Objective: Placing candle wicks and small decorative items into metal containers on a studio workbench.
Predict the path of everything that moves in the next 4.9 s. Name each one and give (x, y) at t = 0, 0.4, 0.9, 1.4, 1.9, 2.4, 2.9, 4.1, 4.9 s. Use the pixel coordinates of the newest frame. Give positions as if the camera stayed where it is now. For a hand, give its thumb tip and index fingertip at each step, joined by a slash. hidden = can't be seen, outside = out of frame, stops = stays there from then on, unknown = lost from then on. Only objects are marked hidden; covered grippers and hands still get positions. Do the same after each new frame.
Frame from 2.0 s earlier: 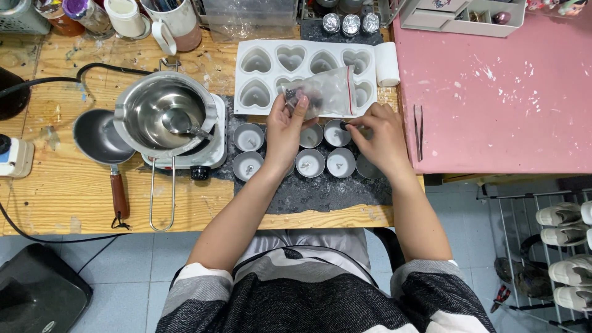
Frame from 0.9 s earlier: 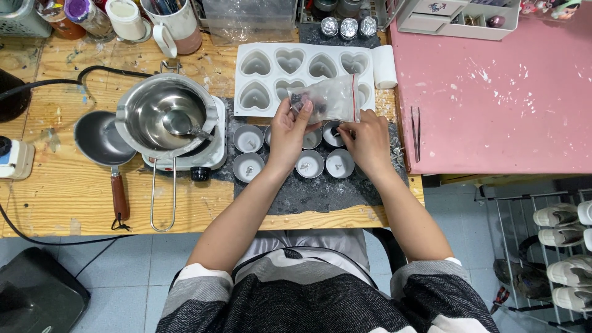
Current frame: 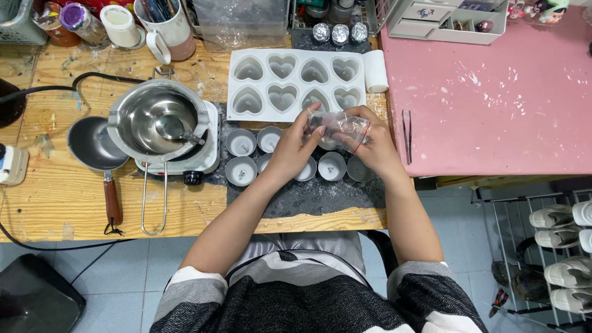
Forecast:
clear zip bag of charms: (339, 129) (336, 129) (336, 123) (309, 96) (309, 96) (309, 98) (310, 101) (320, 103) (289, 79)
black bow charm: hidden hidden (347, 123) (308, 168) (301, 169) stops
left hand: (324, 130)/(319, 103) (325, 130)/(324, 103) (316, 120)/(317, 99) (286, 98)/(291, 87) (285, 98)/(289, 86) (286, 99)/(290, 88) (287, 101)/(290, 88) (295, 103)/(298, 88) (267, 88)/(276, 81)
right hand: (336, 139)/(336, 125) (334, 139)/(333, 120) (348, 130)/(349, 121) (316, 173)/(308, 166) (307, 174)/(303, 170) (310, 182)/(308, 173) (311, 171)/(312, 165) (359, 116)/(364, 109) (294, 136)/(293, 132)

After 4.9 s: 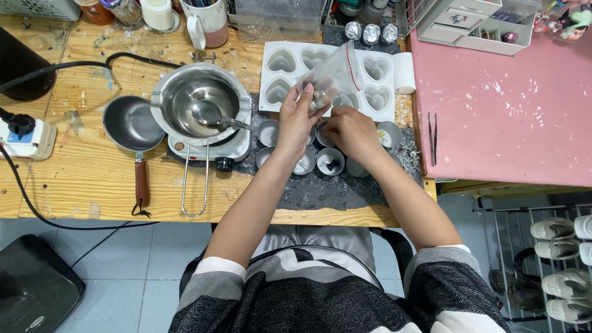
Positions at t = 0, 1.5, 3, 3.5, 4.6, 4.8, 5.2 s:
clear zip bag of charms: (330, 79) (360, 113) (346, 90) (377, 122) (333, 154) (316, 169) (276, 199)
left hand: (308, 86)/(315, 80) (344, 121)/(338, 93) (333, 99)/(328, 90) (347, 115)/(358, 106) (316, 158)/(315, 156) (306, 175)/(301, 170) (264, 205)/(260, 187)
right hand: (327, 136)/(327, 131) (361, 130)/(355, 116) (395, 155)/(396, 152) (389, 135)/(388, 120) (331, 168)/(330, 154) (316, 183)/(313, 169) (277, 214)/(270, 200)

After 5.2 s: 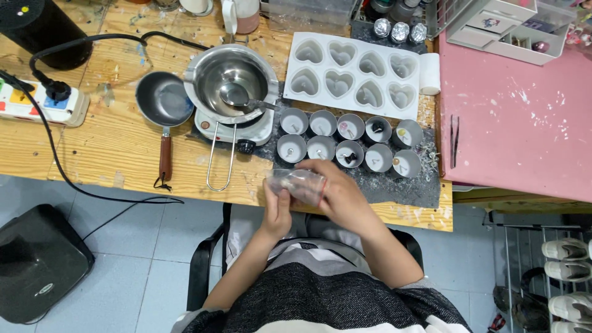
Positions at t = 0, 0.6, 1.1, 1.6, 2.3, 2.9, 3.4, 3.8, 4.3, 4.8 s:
clear zip bag of charms: (297, 185) (290, 162) (286, 155) (286, 153) (287, 152) (332, 155) (352, 159) (352, 158) (354, 158) (357, 157)
small pearly white charm: hidden (311, 159) (317, 144) hidden hidden hidden hidden hidden hidden hidden
left hand: (284, 192)/(281, 175) (277, 167)/(273, 149) (272, 163)/(279, 153) (273, 161)/(281, 150) (273, 159)/(280, 150) (312, 162)/(315, 159) (329, 164)/(333, 158) (331, 162)/(332, 156) (340, 165)/(337, 157) (343, 166)/(338, 161)
right hand: (299, 198)/(294, 184) (315, 173)/(310, 159) (322, 148)/(321, 141) (314, 154)/(314, 151) (315, 153)/(314, 149) (350, 164)/(347, 153) (356, 169)/(351, 157) (355, 167)/(355, 160) (352, 162)/(353, 153) (350, 160)/(351, 153)

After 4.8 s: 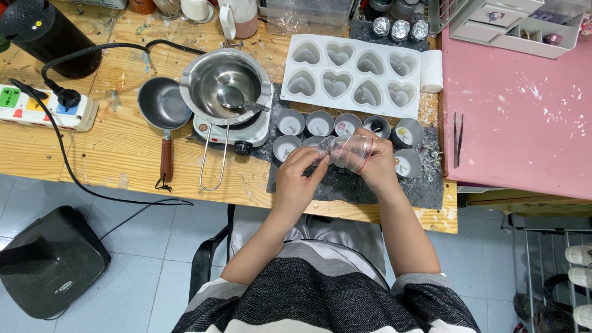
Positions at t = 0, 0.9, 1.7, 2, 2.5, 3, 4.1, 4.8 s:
clear zip bag of charms: (342, 152) (349, 151) (321, 139) (312, 146) (314, 143) (355, 142) (353, 160) (334, 170)
small lilac charm: hidden hidden (427, 144) (372, 125) (354, 123) hidden (347, 128) (347, 128)
left hand: (328, 160)/(323, 155) (324, 155)/(325, 152) (308, 151)/(300, 132) (299, 158)/(295, 140) (301, 156)/(296, 139) (331, 151)/(322, 127) (332, 169)/(330, 160) (311, 177)/(311, 172)
right hand: (337, 154)/(338, 147) (356, 154)/(356, 147) (426, 148)/(430, 142) (376, 128)/(379, 122) (357, 126)/(359, 120) (404, 139)/(404, 133) (347, 168)/(346, 159) (332, 173)/(329, 164)

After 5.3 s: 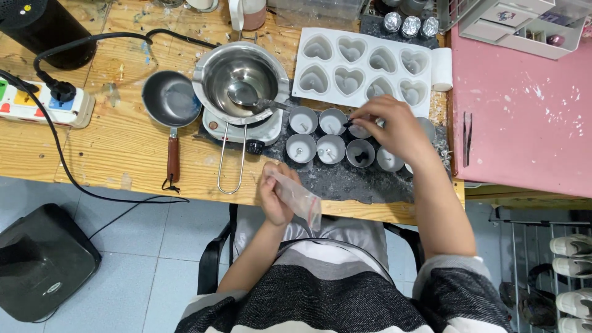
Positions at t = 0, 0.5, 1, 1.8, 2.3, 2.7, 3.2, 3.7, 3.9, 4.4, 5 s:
clear zip bag of charms: (297, 197) (290, 192) (290, 190) (367, 141) (393, 140) (398, 134) (396, 137) (395, 138) (395, 140) (386, 133) (341, 119)
black bow charm: (348, 123) (335, 124) (333, 122) (337, 123) stops
small dark purple charm: hidden hidden hidden hidden hidden hidden hidden hidden hidden (403, 138) (389, 165)
left hand: (272, 177)/(277, 179) (269, 172)/(275, 177) (269, 171)/(275, 173) (336, 141)/(343, 128) (365, 152)/(371, 139) (372, 141)/(383, 137) (374, 146)/(382, 145) (369, 143)/(380, 144) (372, 145)/(379, 148) (360, 137)/(363, 142) (320, 129)/(336, 123)
right hand: (358, 123)/(357, 115) (338, 123)/(334, 118) (344, 133)/(339, 129) (389, 157)/(386, 141) (401, 157)/(392, 150) (395, 147)/(394, 133) (398, 144)/(398, 130) (394, 147)/(395, 133) (391, 149)/(389, 136) (407, 144)/(408, 133) (402, 169)/(401, 164)

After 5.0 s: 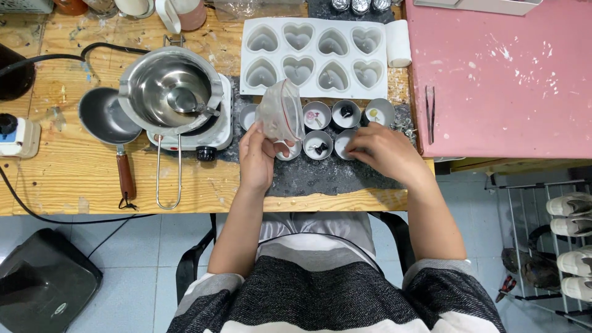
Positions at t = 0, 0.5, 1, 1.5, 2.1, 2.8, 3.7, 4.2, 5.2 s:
clear zip bag of charms: (281, 113) (282, 109) (283, 109) (341, 109) (344, 117) (338, 111) (414, 68) (428, 72) (428, 72)
left hand: (260, 126)/(277, 118) (260, 125)/(281, 119) (260, 125)/(281, 118) (323, 138)/(329, 132) (339, 106)/(342, 98) (340, 98)/(340, 96) (297, 83)/(289, 71) (260, 41)/(251, 39) (232, 35)/(230, 33)
right hand: (352, 157)/(351, 151) (365, 157)/(355, 151) (360, 161)/(352, 157) (363, 130)/(366, 111) (361, 106)/(362, 102) (356, 98)/(349, 94) (426, 79)/(444, 65) (378, 62)/(384, 72) (388, 57)/(392, 62)

